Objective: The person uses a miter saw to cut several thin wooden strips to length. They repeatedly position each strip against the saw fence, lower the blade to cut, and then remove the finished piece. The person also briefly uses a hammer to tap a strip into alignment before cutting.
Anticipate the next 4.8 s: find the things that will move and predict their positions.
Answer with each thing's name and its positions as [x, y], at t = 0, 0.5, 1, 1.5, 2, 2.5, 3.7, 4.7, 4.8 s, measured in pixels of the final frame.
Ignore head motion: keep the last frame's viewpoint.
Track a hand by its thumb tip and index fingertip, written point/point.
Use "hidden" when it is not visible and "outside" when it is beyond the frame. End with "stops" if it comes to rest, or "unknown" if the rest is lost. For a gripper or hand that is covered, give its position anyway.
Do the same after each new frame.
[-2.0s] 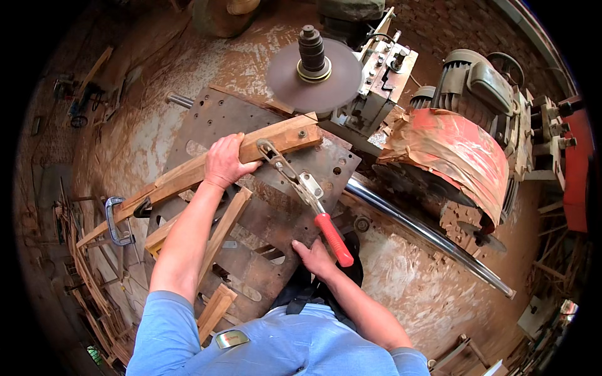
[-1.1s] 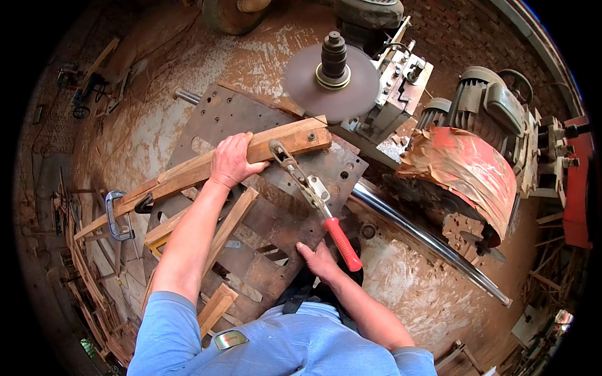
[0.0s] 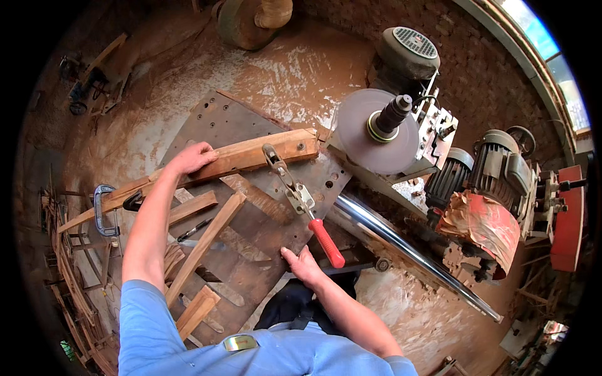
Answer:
curved wooden strip with pointed notched end: [230, 154] [164, 179] [194, 295] outside [262, 374] outside outside outside outside
long curved wooden strip: [204, 244] [204, 244] [204, 244] [204, 244] [204, 244] [285, 299] [274, 340] stops
steel ruler: [205, 244] [205, 244] [205, 244] [205, 244] [205, 244] [205, 244] [287, 264] [267, 348] [258, 344]
slotted metal sliding table: [240, 216] [219, 224] [210, 256] [236, 301] [262, 361] stops
left hand: [216, 156]/[212, 154] [152, 213]/[136, 199] [211, 340]/[194, 331] outside outside outside outside outside outside
right hand: [283, 248]/[291, 238] [283, 240]/[290, 234] [290, 232]/[294, 233] [324, 256]/[324, 255] [357, 317]/[361, 308] [296, 320]/[286, 315] [310, 278]/[311, 273] outside outside

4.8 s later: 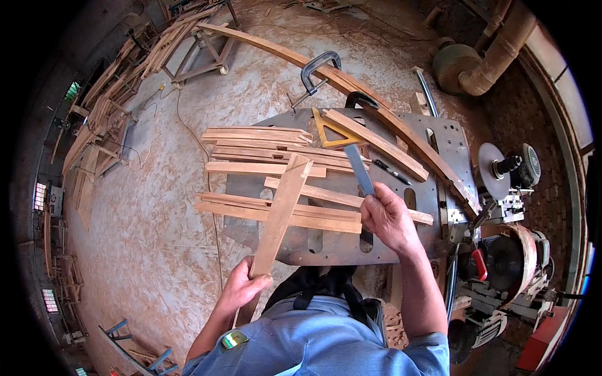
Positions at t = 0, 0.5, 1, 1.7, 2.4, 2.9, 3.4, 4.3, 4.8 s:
curved wooden strip with pointed notched end: [272, 235] [273, 237] [273, 240] [273, 241] [275, 243] [277, 243] [278, 243] [276, 252] [291, 236]
steel ruler: [362, 177] [349, 189] [353, 189] [352, 192] [351, 194] [353, 195] [366, 192] [379, 190] [386, 186]
left hand: [269, 276]/[263, 266] [267, 274]/[261, 268] [268, 278]/[259, 271] [268, 280]/[259, 272] [270, 281]/[260, 273] [271, 282]/[263, 273] [272, 281]/[266, 275] [265, 289]/[266, 286] [269, 272]/[272, 264]

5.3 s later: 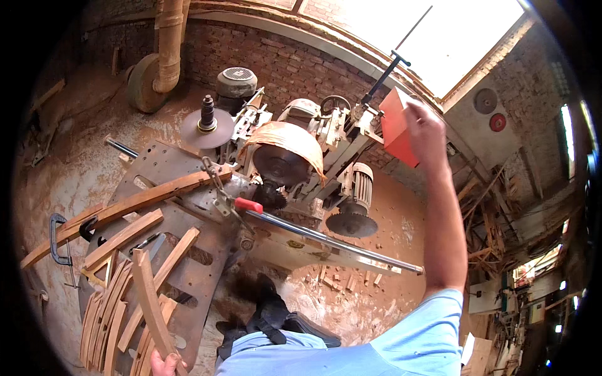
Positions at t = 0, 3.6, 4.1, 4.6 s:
curved wooden strip with pointed notched end: [152, 312] [203, 290] stops
black T-shaped adjustment handle: [401, 58] hidden hidden [415, 39]
left hand: [176, 355]/[177, 350] [229, 309]/[223, 307] [236, 313]/[227, 310] [230, 316]/[218, 315]

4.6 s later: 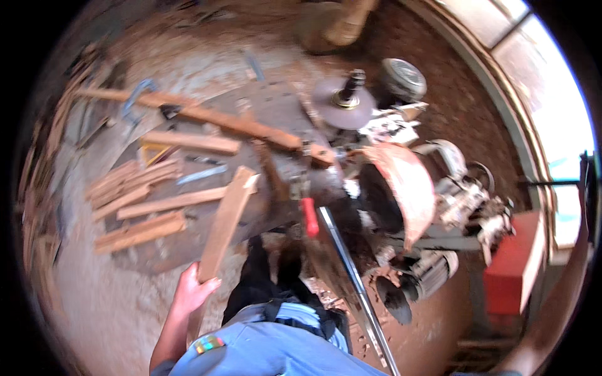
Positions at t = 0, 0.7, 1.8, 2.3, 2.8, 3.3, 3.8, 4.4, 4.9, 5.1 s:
curved wooden strip with pointed notched end: [217, 244] [191, 229] [207, 201] [210, 230] [225, 267] [208, 281] [186, 263] [182, 258] [184, 250] [179, 252]
black T-shaped adjustment handle: [585, 180] [480, 120] [575, 216] [576, 204] hidden hidden hidden hidden hidden hidden
left hand: [217, 281]/[211, 269] [187, 263]/[185, 254] [201, 243]/[201, 234] [212, 264]/[209, 255] [230, 295]/[220, 279] [208, 295]/[203, 277] [194, 263]/[194, 259] [197, 255]/[197, 248] [181, 258]/[168, 242] [145, 251]/[140, 247]
right hand: [581, 158]/[582, 159] [465, 101]/[471, 114] [571, 187]/[571, 204] [569, 179]/[571, 170] unknown

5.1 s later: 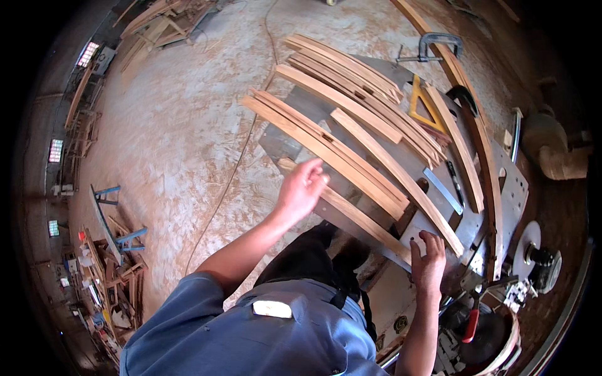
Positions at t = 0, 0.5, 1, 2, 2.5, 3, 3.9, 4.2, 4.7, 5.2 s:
long curved wooden strip: [403, 177] [403, 177] [403, 177] [403, 177] [401, 177] [401, 179] [393, 193] [378, 199] [376, 197] [444, 181]
grooved wooden strip with mortise: [325, 154] [323, 153] [313, 156] [266, 148] [249, 125] [266, 131] [275, 122] [270, 126] stops
left hand: [325, 177]/[319, 162] [274, 118]/[274, 127] [241, 114]/[257, 110] [234, 118]/[265, 122] [249, 134]/[253, 143] [257, 150]/[257, 153] [268, 147]/[269, 148] [263, 152]/[264, 151] [260, 156]/[260, 158] [261, 157]/[262, 155]
right hand: [412, 245]/[421, 234] [397, 219]/[406, 213] [397, 234]/[416, 214] [387, 245]/[409, 225] [430, 220]/[436, 202] [422, 214]/[430, 204] [423, 237]/[435, 231] [413, 244]/[419, 241] [409, 254]/[395, 256] [422, 254]/[424, 243]

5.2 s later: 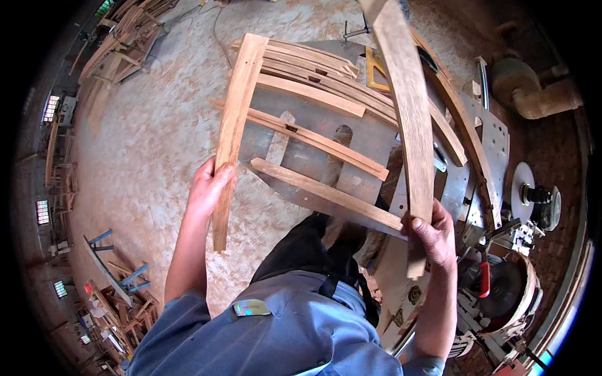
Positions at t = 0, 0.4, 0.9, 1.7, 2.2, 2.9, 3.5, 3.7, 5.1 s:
curved wooden strip with pointed notched end: [331, 195] [331, 195] [331, 195] [343, 210] [338, 216] [349, 211] [351, 204] [349, 203] [356, 209]
long curved wooden strip: [416, 141] [455, 165] [402, 183] [367, 156] [364, 149] [359, 184] stops
grooved wooden strip with mortise: [230, 136] [263, 155] [314, 208] [271, 190] [268, 185] [272, 198] [276, 193] stops
left hand: [229, 164]/[231, 162] [260, 204]/[255, 187] [276, 216]/[283, 195] [233, 172]/[242, 157] [236, 171]/[246, 156] [241, 179]/[251, 166] [250, 181]/[259, 168] [250, 181]/[259, 169] [243, 192]/[254, 175]
right hand: [411, 220]/[412, 208] [443, 174]/[435, 155] [373, 195]/[363, 182] [362, 221]/[369, 213] [355, 225]/[358, 222] [364, 217]/[366, 214] [367, 212]/[368, 206] [367, 213]/[368, 206] [367, 220]/[380, 196]

